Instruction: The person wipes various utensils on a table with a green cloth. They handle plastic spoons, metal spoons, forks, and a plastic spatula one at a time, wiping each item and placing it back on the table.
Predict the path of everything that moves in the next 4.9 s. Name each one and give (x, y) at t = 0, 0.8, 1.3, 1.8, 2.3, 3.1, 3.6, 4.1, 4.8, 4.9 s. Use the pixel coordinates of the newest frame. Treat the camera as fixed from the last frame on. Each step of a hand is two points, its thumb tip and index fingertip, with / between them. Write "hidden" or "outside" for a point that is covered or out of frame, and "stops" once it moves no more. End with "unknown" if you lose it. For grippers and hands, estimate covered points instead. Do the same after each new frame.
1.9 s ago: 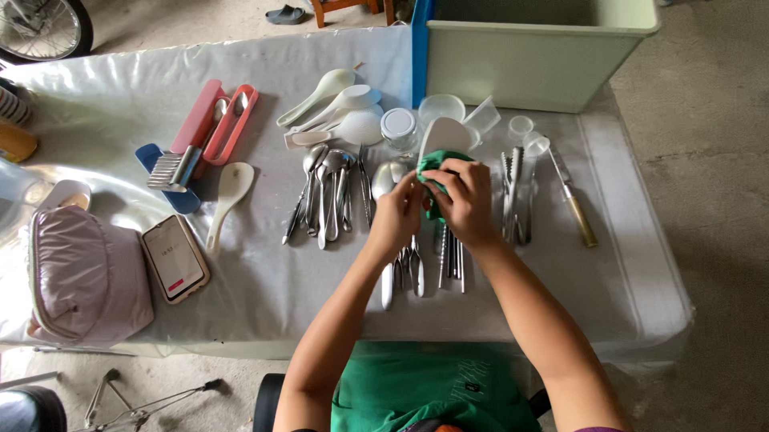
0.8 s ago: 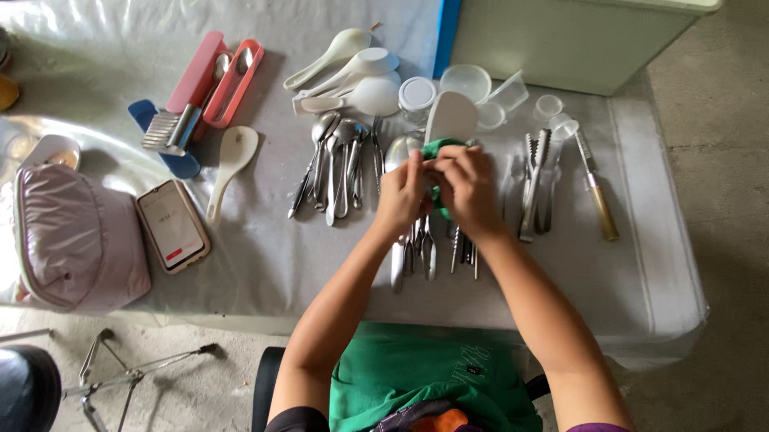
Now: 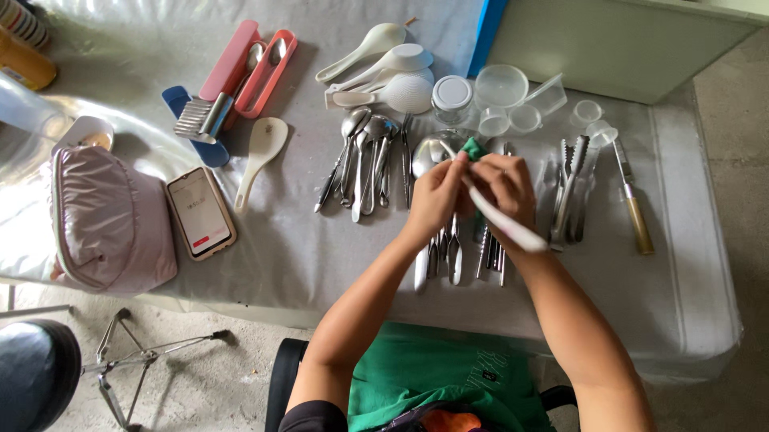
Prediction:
white plastic rice paddle: (483, 204) (448, 148) (458, 146) (436, 130) (455, 129) (499, 126) (530, 160) (485, 133) (426, 113) (469, 127)
green cloth: (473, 154) (494, 156) (470, 199) (463, 201) (502, 169) (452, 155) (517, 138) (544, 146) (512, 120) (529, 119)
left hand: (460, 159)/(473, 175) (434, 148)/(441, 152) (458, 163)/(460, 161) (423, 140)/(430, 142) (426, 143)/(434, 147) (467, 167)/(468, 165) (495, 186)/(484, 188) (420, 144)/(425, 144) (435, 152)/(442, 156) (463, 169)/(468, 176)
right hand: (469, 180)/(478, 165) (534, 132)/(518, 134) (480, 167)/(475, 149) (476, 174)/(476, 157) (542, 137)/(542, 131) (496, 159)/(492, 142) (580, 134)/(565, 140) (595, 129)/(588, 121) (565, 127)/(562, 117) (571, 135)/(566, 120)

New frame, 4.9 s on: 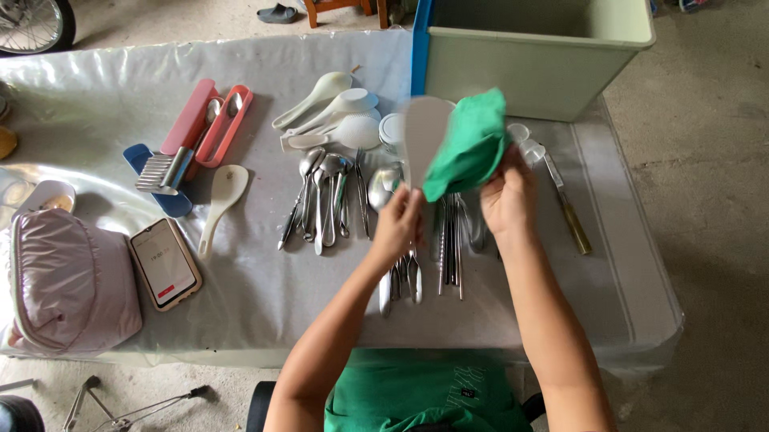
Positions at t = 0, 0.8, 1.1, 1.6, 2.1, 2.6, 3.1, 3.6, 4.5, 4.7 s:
white plastic rice paddle: (418, 156) (447, 152) (454, 173) (424, 138) (445, 160) (446, 167) (443, 168) stops
green cloth: (469, 144) (424, 169) (425, 181) (460, 185) (465, 155) (456, 159) (451, 187) (469, 173) (488, 143) (479, 132)
left hand: (417, 193)/(423, 199) (421, 197)/(429, 210) (429, 200)/(435, 219) (403, 180)/(415, 193) (434, 199)/(421, 198) (433, 198)/(420, 197) (430, 198)/(418, 196) (422, 193)/(412, 192) stops
right hand: (505, 155)/(499, 143) (473, 165)/(469, 164) (474, 167)/(458, 165) (500, 150)/(501, 146) (451, 165)/(471, 132) (459, 172)/(467, 125) (451, 174)/(461, 134) (493, 167)/(487, 131) (529, 144)/(518, 132) (494, 155)/(516, 131)

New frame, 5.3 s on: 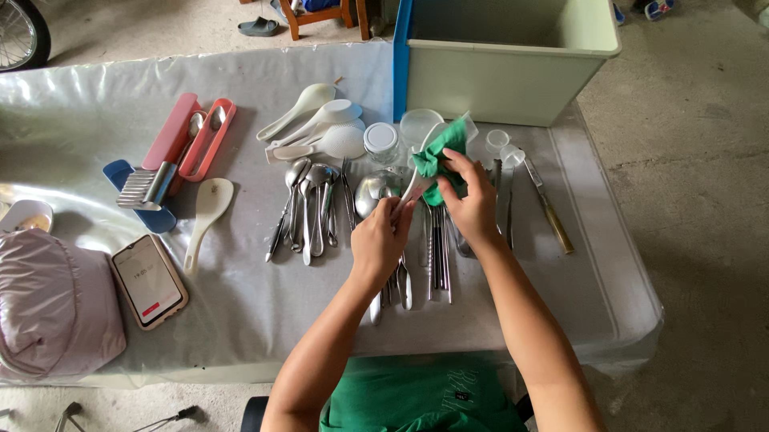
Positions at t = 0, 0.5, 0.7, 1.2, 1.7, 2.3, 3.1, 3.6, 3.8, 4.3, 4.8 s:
white plastic rice paddle: (419, 180) (422, 176) (427, 149) (434, 148) (429, 191) (432, 188) (444, 165) (452, 166) (433, 192) (451, 161) (449, 163)
green cloth: (442, 156) (449, 152) (440, 165) (436, 167) (446, 175) (441, 214) (422, 179) (428, 181) (440, 202) (427, 196) (423, 179)
left hand: (412, 206)/(399, 205) (413, 208)/(401, 206) (402, 206)/(398, 204) (410, 210)/(403, 203) (422, 214)/(410, 209) (420, 216)/(407, 208) (422, 214)/(408, 206) (426, 217)/(414, 209) (428, 219)/(414, 209) (420, 213)/(408, 201) (420, 214)/(408, 202)
right hand: (441, 179)/(449, 155) (440, 173)/(443, 156) (414, 190)/(419, 179) (419, 194)/(422, 181) (434, 180)/(441, 173) (444, 171)/(449, 160) (422, 193)/(419, 184) (428, 186)/(425, 179) (438, 179)/(437, 169) (419, 185)/(421, 175) (416, 188)/(418, 176)

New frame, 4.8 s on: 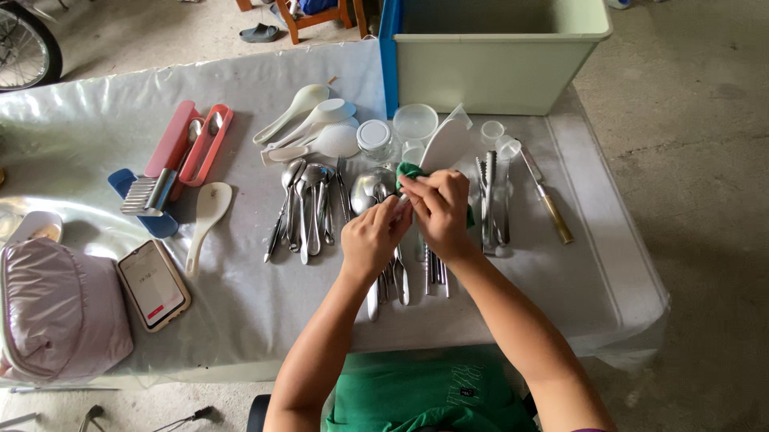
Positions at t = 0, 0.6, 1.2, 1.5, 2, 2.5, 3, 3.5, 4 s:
white plastic rice paddle: (435, 158) (438, 161) (438, 164) (456, 187) (436, 186) (425, 156) (427, 161) (425, 158) (419, 164)
green cloth: (410, 175) (413, 170) (409, 173) (470, 193) (441, 207) (411, 177) (407, 179) (407, 178) (427, 164)
left hand: (409, 211)/(396, 199) (413, 210)/(400, 199) (415, 215)/(402, 201) (434, 224)/(419, 213) (423, 218)/(407, 206) (405, 207)/(391, 196) (401, 211)/(397, 201) stops
right hand: (404, 185)/(404, 173) (409, 187)/(409, 177) (406, 189)/(404, 180) (479, 139)/(484, 130) (444, 158)/(448, 153) (413, 188)/(414, 182) (407, 192)/(406, 185) (407, 189)/(412, 189) (426, 177)/(425, 168)

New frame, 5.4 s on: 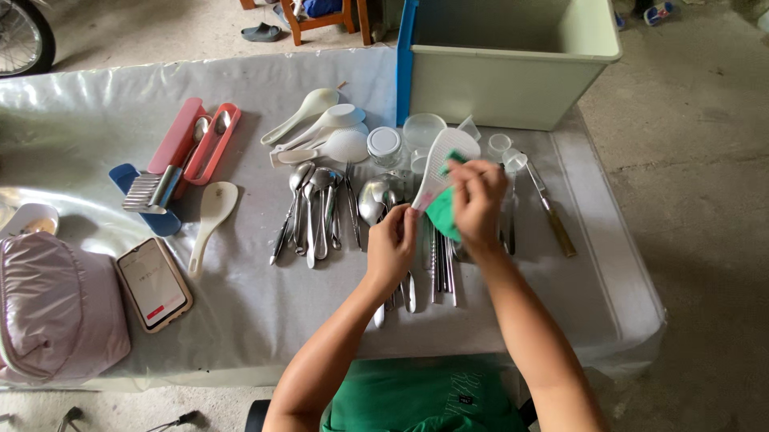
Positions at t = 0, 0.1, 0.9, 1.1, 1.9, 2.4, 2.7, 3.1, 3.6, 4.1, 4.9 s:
white plastic rice paddle: (434, 178) (444, 181) (435, 162) (445, 180) (439, 166) (437, 163) (441, 180) (446, 186) (453, 196) (435, 170) (442, 190)
green cloth: (443, 206) (458, 205) (428, 183) (461, 201) (428, 183) (431, 183) (449, 207) (456, 209) (456, 211) (414, 186) (463, 208)
left hand: (414, 213)/(414, 211) (418, 215)/(418, 213) (408, 206)/(408, 205) (419, 215)/(418, 212) (411, 211)/(411, 208) (411, 212)/(410, 209) (418, 215)/(416, 210) (433, 227)/(422, 211) (434, 226)/(424, 223) (403, 215)/(398, 198) (403, 220)/(410, 196)
right hand: (455, 174)/(453, 166) (472, 162)/(472, 153) (429, 190)/(427, 181) (478, 158)/(478, 149) (429, 195)/(427, 186) (434, 187)/(433, 180) (459, 165)/(459, 158) (472, 162)/(471, 155) (462, 171)/(457, 164) (411, 201)/(409, 189) (470, 160)/(472, 162)

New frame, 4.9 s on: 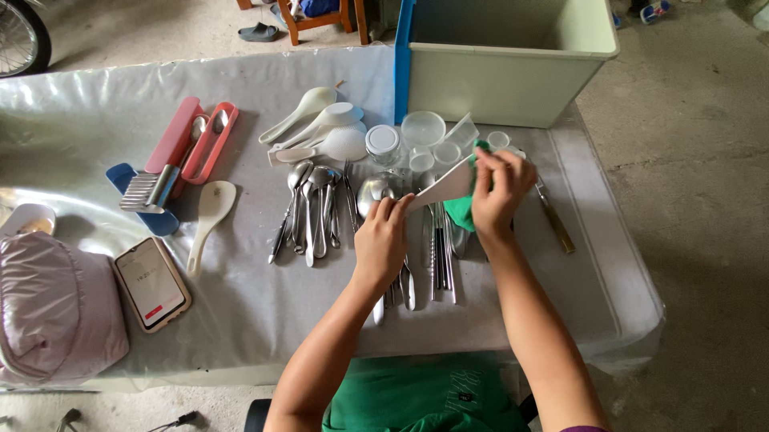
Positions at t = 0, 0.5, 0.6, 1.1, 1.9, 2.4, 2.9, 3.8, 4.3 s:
white plastic rice paddle: (441, 188) (439, 186) (438, 185) (426, 181) (444, 167) (421, 169) (447, 192) (435, 183) (432, 189)
green cloth: (461, 206) (456, 206) (455, 202) (441, 180) (427, 181) (431, 187) (462, 203) (447, 203) (440, 201)
left hand: (402, 218)/(408, 194) (398, 214)/(405, 194) (394, 212)/(402, 193) (396, 203)/(383, 190) (424, 216)/(416, 200) (411, 209)/(403, 193) (428, 223)/(424, 206) (416, 217)/(411, 199) (418, 220)/(415, 204)
right hand: (468, 158)/(470, 160) (461, 166)/(463, 155) (464, 165)/(469, 153) (432, 180)/(437, 174) (427, 191)/(430, 181) (431, 187)/(435, 177) (478, 161)/(484, 154) (473, 167)/(466, 164) (447, 176)/(453, 160)

